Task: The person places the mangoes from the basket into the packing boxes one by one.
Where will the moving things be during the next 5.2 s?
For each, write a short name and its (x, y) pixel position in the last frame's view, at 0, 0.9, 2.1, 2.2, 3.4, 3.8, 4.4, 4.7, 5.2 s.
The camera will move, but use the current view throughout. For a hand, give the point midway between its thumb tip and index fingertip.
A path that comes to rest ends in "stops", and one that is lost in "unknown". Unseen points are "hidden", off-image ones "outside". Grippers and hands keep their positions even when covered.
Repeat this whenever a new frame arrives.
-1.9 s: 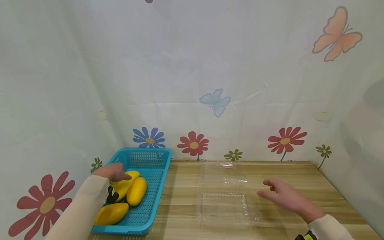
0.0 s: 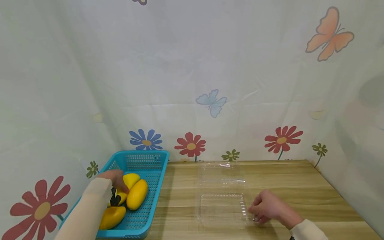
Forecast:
long yellow mango: (125, 185) (125, 182) (156, 162) (159, 161) (200, 172) (212, 179) (220, 188) (221, 191) (222, 193)
left hand: (124, 184) (123, 182) (155, 161) (158, 161) (197, 171) (209, 178) (216, 187) (216, 190) (218, 192)

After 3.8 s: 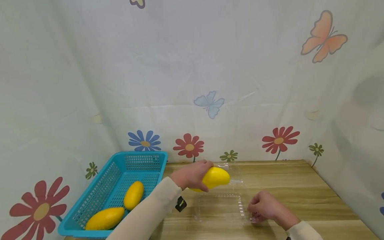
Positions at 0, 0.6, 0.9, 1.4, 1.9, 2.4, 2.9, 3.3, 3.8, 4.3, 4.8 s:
long yellow mango: (210, 179) (218, 188) (219, 191) (220, 193) (219, 194) stops
left hand: (207, 178) (214, 188) (214, 190) (216, 192) (215, 193) (216, 194) (215, 194) (213, 190) (194, 171) (158, 155) (136, 170)

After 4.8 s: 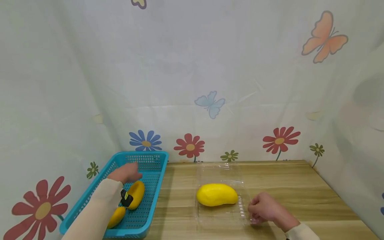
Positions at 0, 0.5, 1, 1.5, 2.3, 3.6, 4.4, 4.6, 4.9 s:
small oval yellow mango: (136, 195) (136, 195) (135, 196) (135, 195) (136, 192) (161, 169) (194, 185) (203, 191) (209, 199)
left hand: (137, 170) (136, 184) (135, 189) (135, 189) (136, 189) (161, 168) (191, 185) (199, 191) (205, 199)

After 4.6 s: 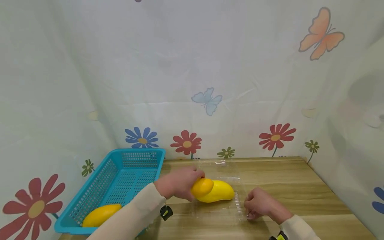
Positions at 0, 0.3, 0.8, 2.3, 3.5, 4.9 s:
small oval yellow mango: (200, 188) (206, 196) (213, 204) (212, 211) stops
left hand: (196, 188) (202, 196) (209, 204) (206, 209) (187, 193) (109, 204)

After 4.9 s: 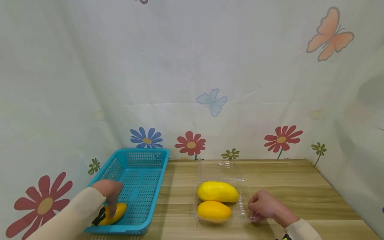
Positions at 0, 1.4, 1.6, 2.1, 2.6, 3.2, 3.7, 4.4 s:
tapered yellow mango: (112, 215) (112, 215) (112, 215) (115, 212) (128, 186) (181, 181) (208, 187) (234, 202)
left hand: (114, 203) (112, 209) (113, 209) (117, 204) (135, 181) (184, 177) (209, 182) (235, 197)

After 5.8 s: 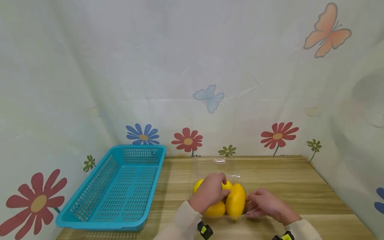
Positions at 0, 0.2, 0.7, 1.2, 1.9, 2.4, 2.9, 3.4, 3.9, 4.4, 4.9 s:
clear plastic clamshell box: (220, 195) (220, 195) (220, 195) (219, 195) (219, 194) (220, 188) (220, 190) (221, 197) stops
left hand: (223, 187) (210, 177) (191, 170) (191, 176) (193, 173) (191, 173) (191, 174) (190, 176) (188, 177) (187, 196) (190, 209)
right hand: (240, 199) (240, 198) (239, 181) (235, 174) (233, 174) (233, 174) (234, 174) (235, 175) (238, 176) (244, 195) (244, 202)

